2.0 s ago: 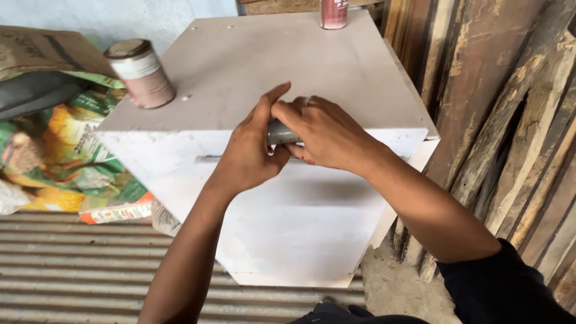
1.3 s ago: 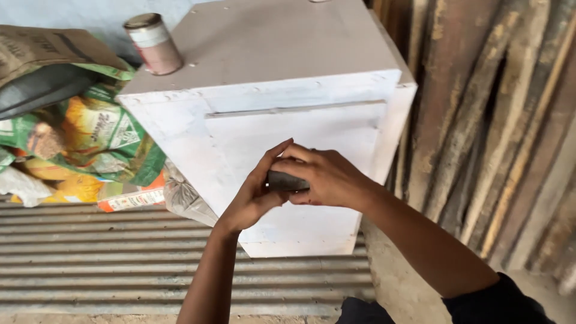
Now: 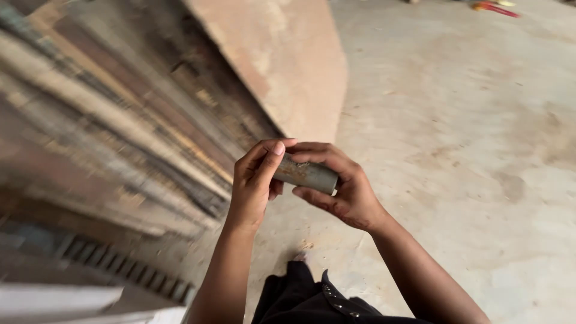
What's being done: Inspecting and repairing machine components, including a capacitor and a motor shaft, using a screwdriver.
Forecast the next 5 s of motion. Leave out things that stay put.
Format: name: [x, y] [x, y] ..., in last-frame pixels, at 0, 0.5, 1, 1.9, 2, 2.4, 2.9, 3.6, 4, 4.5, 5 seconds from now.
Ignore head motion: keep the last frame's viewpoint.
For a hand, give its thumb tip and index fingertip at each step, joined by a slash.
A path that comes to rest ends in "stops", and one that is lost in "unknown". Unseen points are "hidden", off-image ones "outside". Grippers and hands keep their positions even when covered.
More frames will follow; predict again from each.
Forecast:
grey cylindrical capacitor: [302, 173] [417, 29] outside [451, 115] [443, 121] [437, 124] [490, 106] outside outside outside outside
left hand: [278, 145]/[294, 147] [402, 16]/[403, 18] outside [450, 103]/[461, 111] [443, 111]/[452, 116] [436, 116]/[442, 117] [492, 97]/[497, 95] outside outside outside outside
right hand: [296, 192]/[292, 157] [432, 23]/[423, 16] outside [451, 120]/[452, 114] [443, 126]/[444, 120] [433, 130]/[437, 125] [487, 114]/[492, 105] outside outside outside outside

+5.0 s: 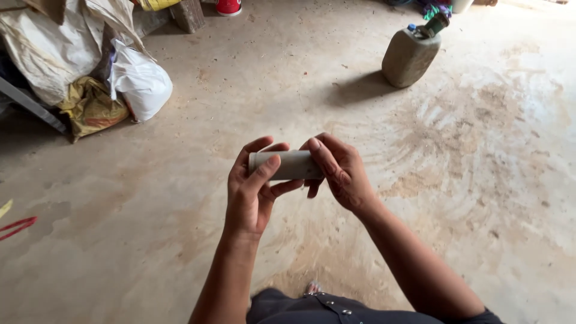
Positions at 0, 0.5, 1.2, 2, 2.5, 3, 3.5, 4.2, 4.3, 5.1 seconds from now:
grey cylindrical capacitor: [286, 166] [304, 65] outside outside outside outside outside outside outside outside
left hand: [273, 158]/[270, 139] [298, 67]/[288, 42] outside outside outside outside outside outside outside outside
right hand: [317, 138]/[302, 153] [324, 54]/[312, 68] outside outside outside outside outside outside outside outside

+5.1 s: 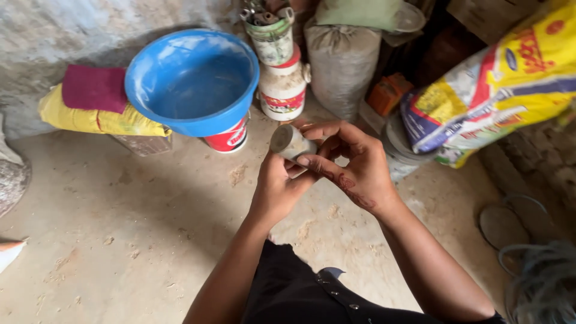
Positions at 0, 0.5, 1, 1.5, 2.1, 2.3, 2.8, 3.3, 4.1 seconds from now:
grey cylindrical capacitor: [293, 145] [254, 33] [257, 4] outside outside outside outside [258, 6] hidden
left hand: [323, 170]/[310, 127] [265, 59]/[259, 31] [260, 23]/[258, 3] outside outside outside [260, 4]/outside [261, 14]/[259, 4] [259, 16]/[258, 14]
right hand: [305, 160]/[310, 135] [252, 43]/[258, 11] [252, 11]/outside outside outside outside outside [261, 11]/[261, 1] [257, 3]/[257, 0]

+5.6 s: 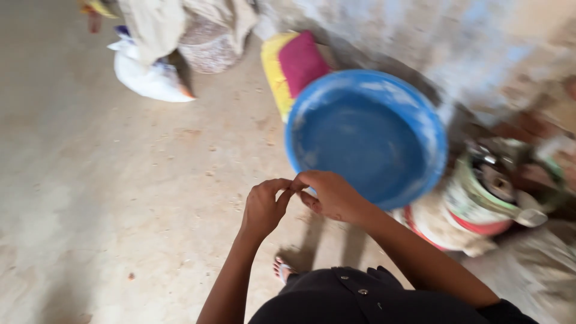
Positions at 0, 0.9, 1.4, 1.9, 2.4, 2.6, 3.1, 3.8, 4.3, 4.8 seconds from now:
left hand: [289, 189]/[292, 186] [76, 204]/[77, 197] outside outside outside outside outside outside outside outside
right hand: [310, 201]/[296, 191] [95, 197]/[86, 195] outside outside outside outside outside outside outside outside

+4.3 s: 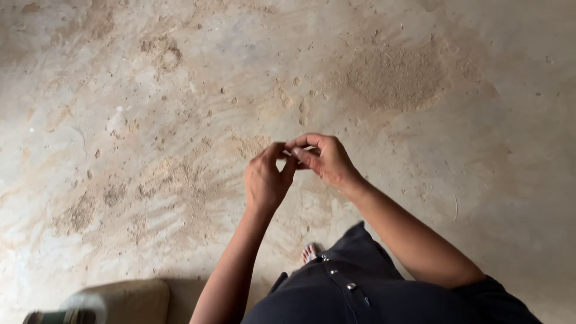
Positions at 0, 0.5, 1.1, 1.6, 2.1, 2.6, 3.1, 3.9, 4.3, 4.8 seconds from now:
left hand: [294, 156]/[287, 151] [295, 54]/[290, 56] outside outside outside outside outside outside outside outside
right hand: [295, 149]/[288, 148] [302, 61]/[293, 50] outside outside outside outside outside outside outside outside

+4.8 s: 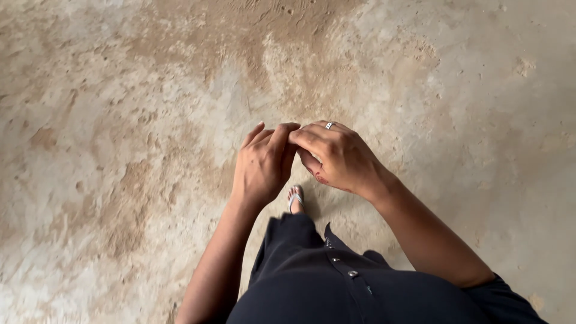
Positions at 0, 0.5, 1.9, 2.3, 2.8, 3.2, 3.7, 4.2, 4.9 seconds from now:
left hand: [294, 142]/[295, 126] outside outside outside outside outside outside outside outside
right hand: [304, 152]/[293, 138] [320, 2]/outside outside outside outside outside outside outside outside

